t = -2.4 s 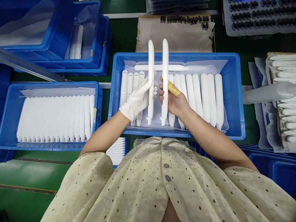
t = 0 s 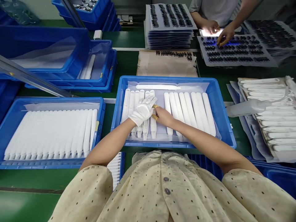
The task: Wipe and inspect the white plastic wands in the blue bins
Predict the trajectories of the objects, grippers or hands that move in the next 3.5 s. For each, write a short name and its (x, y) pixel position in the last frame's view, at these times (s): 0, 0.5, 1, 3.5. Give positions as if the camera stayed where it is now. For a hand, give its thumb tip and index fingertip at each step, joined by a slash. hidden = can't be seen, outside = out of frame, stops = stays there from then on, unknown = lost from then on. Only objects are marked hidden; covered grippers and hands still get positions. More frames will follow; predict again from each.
white plastic wand: (146, 117) (152, 120) stops
white plastic wand: (158, 88) (157, 88) (151, 107) (150, 81)
white plastic wand: (168, 112) (168, 112) (168, 112) (159, 80)
left hand: (153, 108)/(156, 99) (151, 116)/(154, 103) (156, 99)/(159, 98) unknown
right hand: (155, 114)/(153, 108) (166, 91)/(165, 87) (161, 102)/(161, 105) (154, 124)/(152, 114)

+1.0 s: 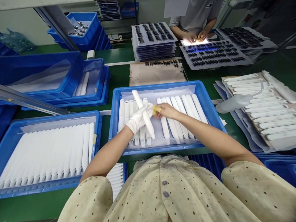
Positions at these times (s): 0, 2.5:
white plastic wand: (143, 114) (137, 91)
white plastic wand: (164, 122) (147, 88)
right hand: (154, 107)/(154, 111) (148, 129)/(146, 120)

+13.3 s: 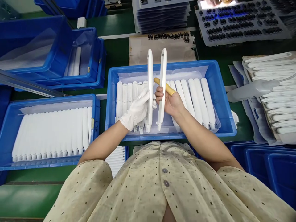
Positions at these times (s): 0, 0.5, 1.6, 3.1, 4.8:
white plastic wand: (150, 90) (146, 87) (141, 91) (135, 99) (158, 109)
white plastic wand: (162, 89) (161, 90) (152, 81) (152, 108) (155, 113)
white plastic wand: (173, 111) (173, 111) (173, 111) (173, 111) (185, 105)
left hand: (151, 92)/(156, 87) (144, 84)/(153, 83) (144, 89)/(155, 84) (136, 78)/(142, 87) (164, 84)/(161, 81)
right hand: (162, 82)/(156, 78) (165, 76)/(155, 81) (154, 97)/(152, 80) (152, 104)/(152, 95) (165, 67)/(163, 78)

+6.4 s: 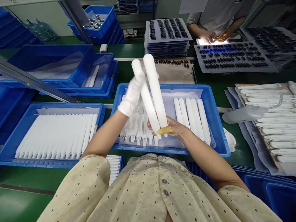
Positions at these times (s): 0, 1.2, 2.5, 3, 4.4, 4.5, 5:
white plastic wand: (147, 100) (149, 100) (142, 98) (145, 107) (166, 122) (162, 128) (162, 128)
white plastic wand: (156, 95) (159, 101) (153, 96) (166, 122) (184, 124) (169, 126) (169, 126)
white plastic wand: (180, 117) (180, 117) (180, 117) (180, 117) (179, 122) (181, 120) (157, 94)
white plastic wand: (185, 118) (185, 118) (185, 118) (185, 118) (185, 124) (187, 123) (165, 90)
left hand: (147, 70)/(157, 76) (149, 97)/(154, 102) (148, 100)/(157, 94) (145, 99)/(146, 100) (173, 118)/(174, 112) (181, 109)/(179, 101) (162, 78)/(164, 72)
right hand: (159, 133)/(150, 124) (162, 104)/(161, 102) (156, 115)/(156, 105) (165, 116)/(167, 110) (173, 97)/(173, 99) (174, 89)/(172, 96) (169, 131)/(160, 114)

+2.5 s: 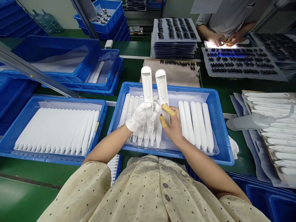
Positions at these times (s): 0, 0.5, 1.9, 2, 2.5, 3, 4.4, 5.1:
white plastic wand: (148, 99) (150, 108) (170, 125) (166, 131) stops
white plastic wand: (163, 99) (171, 126) (192, 129) (176, 131) stops
white plastic wand: (184, 123) (184, 123) (185, 126) (190, 124) (179, 101) (154, 101) (171, 100) (164, 106)
white plastic wand: (190, 124) (190, 124) (191, 128) (196, 127) (184, 96) (161, 99) (179, 102) (176, 102)
left hand: (154, 101)/(163, 96) (150, 99)/(151, 100) (177, 120)/(178, 115) (186, 113)/(184, 104) (171, 80)/(172, 73) unknown
right hand: (160, 117)/(162, 107) (169, 118)/(171, 112) (178, 99)/(177, 100) (180, 91)/(177, 98) (174, 135)/(165, 116) (162, 135)/(158, 125) (174, 106)/(169, 103) (171, 112)/(172, 97)

